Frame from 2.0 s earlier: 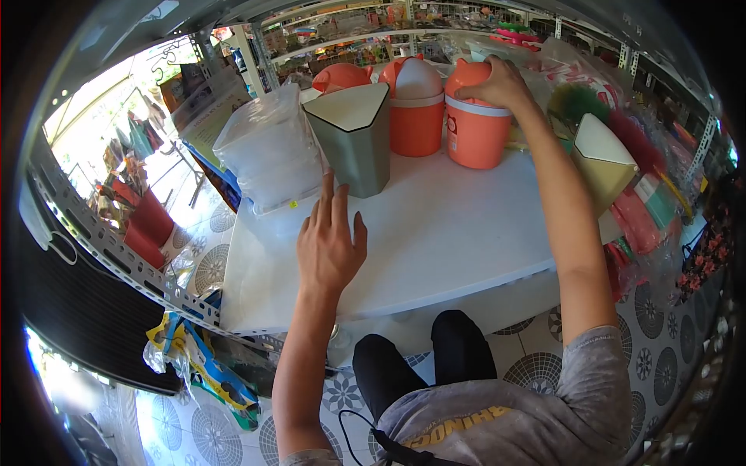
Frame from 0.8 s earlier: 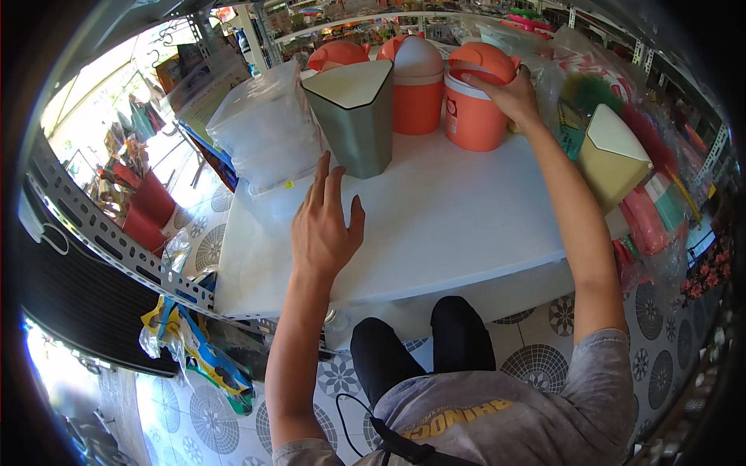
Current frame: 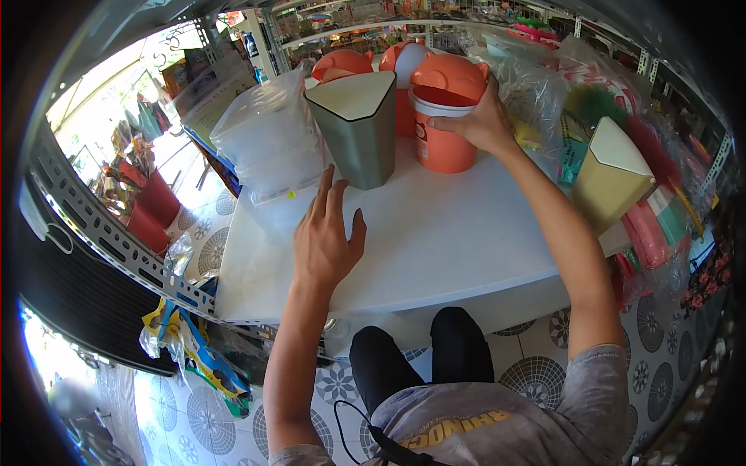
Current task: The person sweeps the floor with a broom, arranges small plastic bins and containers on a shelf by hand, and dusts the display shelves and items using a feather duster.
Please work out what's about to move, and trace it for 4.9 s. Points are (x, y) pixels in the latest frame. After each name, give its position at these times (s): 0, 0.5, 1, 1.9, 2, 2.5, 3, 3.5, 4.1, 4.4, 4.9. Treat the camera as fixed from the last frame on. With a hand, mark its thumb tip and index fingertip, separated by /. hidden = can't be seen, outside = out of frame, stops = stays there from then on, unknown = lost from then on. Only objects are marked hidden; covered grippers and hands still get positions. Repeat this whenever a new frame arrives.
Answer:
orange cat-shaped swing-lid bin: (448, 114) (443, 108) (443, 108) (443, 108) (443, 108) (443, 108) (443, 108) (443, 108) (430, 106) (384, 121) (358, 123)
beige angular bin with white lid: (611, 175) (611, 175) (606, 179) (497, 106) (496, 103) (488, 105) stops
gray-green angular bin with white lid: (357, 128) (357, 128) (357, 128) (357, 128) (357, 128) (355, 122) (468, 145) (530, 137) stops
right hand: (434, 123)/(481, 71) (463, 126)/(519, 69) (590, 193)/(624, 172) (481, 125)/(513, 108) (489, 145)/(507, 127) (340, 166)/(384, 126) (459, 198)/(484, 142) (536, 174)/(585, 147) (423, 153)/(434, 109) (408, 182)/(417, 128) (455, 79)/(464, 36)

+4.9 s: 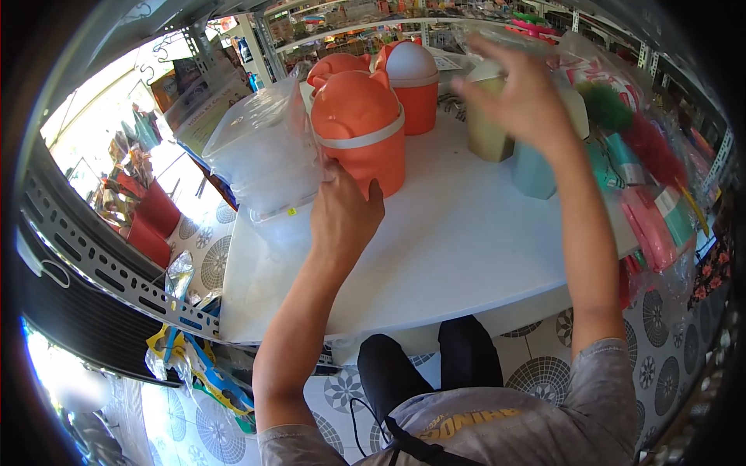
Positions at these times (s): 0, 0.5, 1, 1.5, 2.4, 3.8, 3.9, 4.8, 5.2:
beige angular bin with white lid: (487, 116) (490, 113) (463, 116) (432, 119) (431, 113) stops
gray-green angular bin with white lid: (539, 161) (539, 161) (539, 161) (539, 161) (524, 131) (480, 98) (478, 97) (494, 102) (494, 102)
left hand: (375, 189)/(331, 168) (369, 192)/(352, 199) (371, 192)/(353, 202) (373, 195)/(356, 197) (382, 200)/(364, 203) (385, 200)/(370, 203) stops
right hand: (463, 85)/(471, 37) (476, 101)/(496, 73) (446, 91)/(471, 71) (410, 97)/(410, 47) (522, 132)/(556, 94) (469, 126)/(490, 102) (468, 123)/(492, 105) (580, 184)/(596, 160) (671, 162)/(683, 159)

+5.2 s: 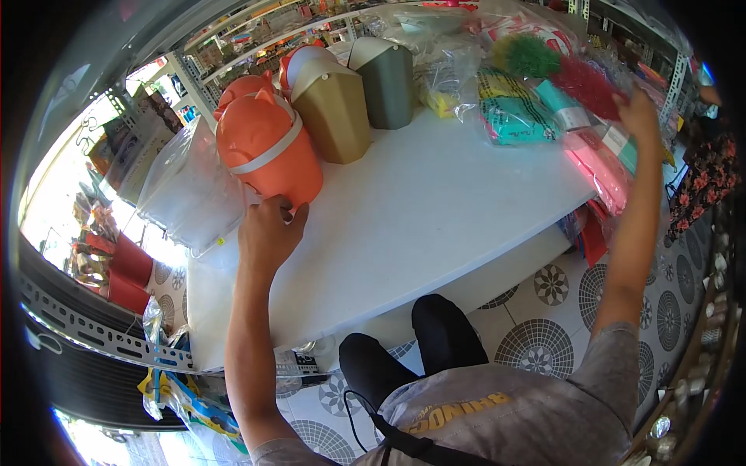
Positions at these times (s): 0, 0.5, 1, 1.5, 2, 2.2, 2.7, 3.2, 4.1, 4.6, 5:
pink, green and yellow feather duster: (571, 77) (575, 80) (557, 72) (483, 203) (445, 233) (440, 238) (435, 248) (437, 252) (380, 236) (384, 239) (370, 250)
left hand: (301, 208)/(288, 210) (301, 209)/(288, 210) (351, 194)/(332, 156) (450, 208)/(470, 170) (423, 234)/(432, 210) (409, 246)/(419, 223) (395, 264)/(404, 237) (365, 282)/(372, 249) (299, 283)/(298, 243) (293, 292)/(279, 239) (263, 305)/(231, 261)
right hand: (614, 95)/(628, 90) (640, 114)/(642, 106) (665, 160)/(670, 145) (614, 215)/(614, 182) (503, 212)/(485, 192) (507, 217)/(492, 203) (519, 222)/(516, 215) (528, 238)/(521, 226) (594, 205)/(597, 192) (639, 197)/(572, 167) (523, 227)/(517, 210)

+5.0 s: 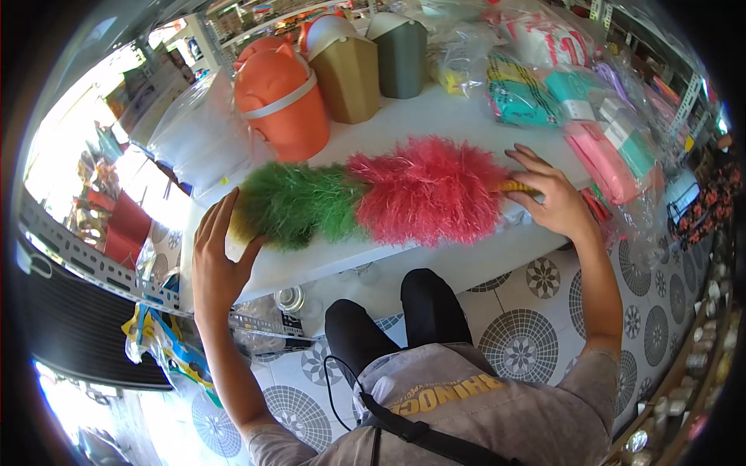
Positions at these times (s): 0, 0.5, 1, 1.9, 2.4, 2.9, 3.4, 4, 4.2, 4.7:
pink, green and yellow feather duster: (367, 198) (539, 126) (373, 213) (212, 271) (501, 180) (420, 208) (363, 338) (504, 183) (520, 130) (543, 150)
left hand: (257, 238)/(234, 190) (220, 351)/(187, 338) (232, 395)/(204, 391) unknown
right hand: (516, 194)/(512, 177) (650, 224)/(650, 212) (532, 272)/(533, 248) (399, 348)/(415, 343) (559, 331)/(555, 343) (577, 340)/(570, 348) (527, 393)/(533, 395) (584, 296)/(582, 307) (616, 250)/(611, 267) (614, 266)/(610, 283)

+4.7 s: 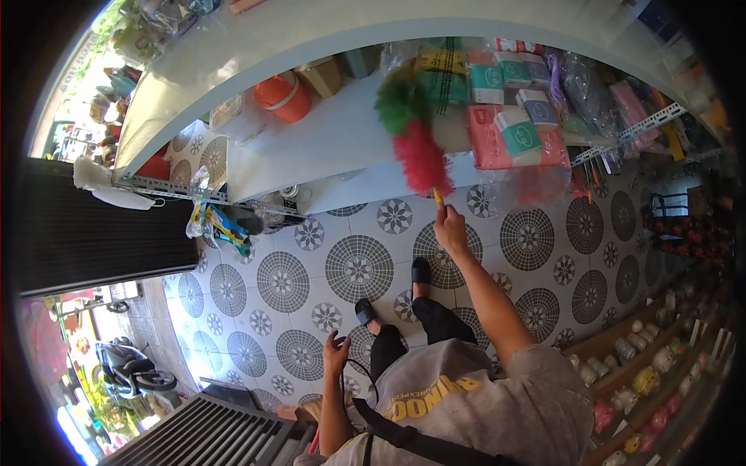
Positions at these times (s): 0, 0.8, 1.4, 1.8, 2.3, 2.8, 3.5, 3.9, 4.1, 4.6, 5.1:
pink, green and yellow feather duster: (413, 135) (490, 114) (409, 159) (474, 24) (267, 60) (123, 97) (151, 124) (170, 113) (145, 165) (195, 95) outside
left hand: (348, 339)/(336, 331) (340, 326)/(329, 317) (341, 335)/(330, 328) (335, 338)/(329, 335) (322, 368)/(317, 367) (317, 376)/(319, 376) (314, 376)/(315, 376) (303, 418)/(281, 398) (313, 359)/(306, 352) (327, 288)/(317, 282) (226, 238)/(219, 233)
right hand: (442, 204)/(443, 213) (518, 195)/(516, 202) (467, 216)/(472, 224) (660, 201)/(655, 191) (421, 191)/(439, 181) (172, 114)/(193, 105) (231, 184)/(248, 179) (262, 215)/(275, 187) (270, 228)/(279, 196) (359, 140)/(352, 109) (391, 28)/(393, 3)

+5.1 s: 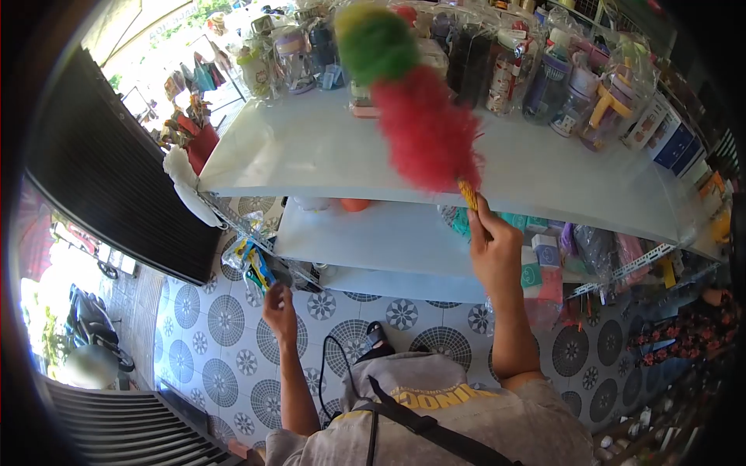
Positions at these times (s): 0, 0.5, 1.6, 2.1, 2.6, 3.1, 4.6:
pink, green and yellow feather duster: (410, 103) (352, 111) (472, 86) (367, 80) (297, 137) (336, 115) (343, 150)
plastic-wrapped green lunch box: (374, 85) (374, 85) (365, 77) (287, 108) (268, 120) (250, 133) hidden
left hand: (285, 290)/(278, 283) (276, 200)/(265, 191) (363, 76)/(330, 75) (254, 131)/(280, 115) (240, 156)/(228, 148) (228, 162)/(240, 141) (273, 154)/(290, 141)
right hand: (470, 216)/(476, 196) (427, 193)/(433, 175) (514, 178)/(514, 177) (440, 166)/(437, 154) (413, 186)/(408, 180) (411, 194)/(409, 186) (443, 220)/(440, 214)

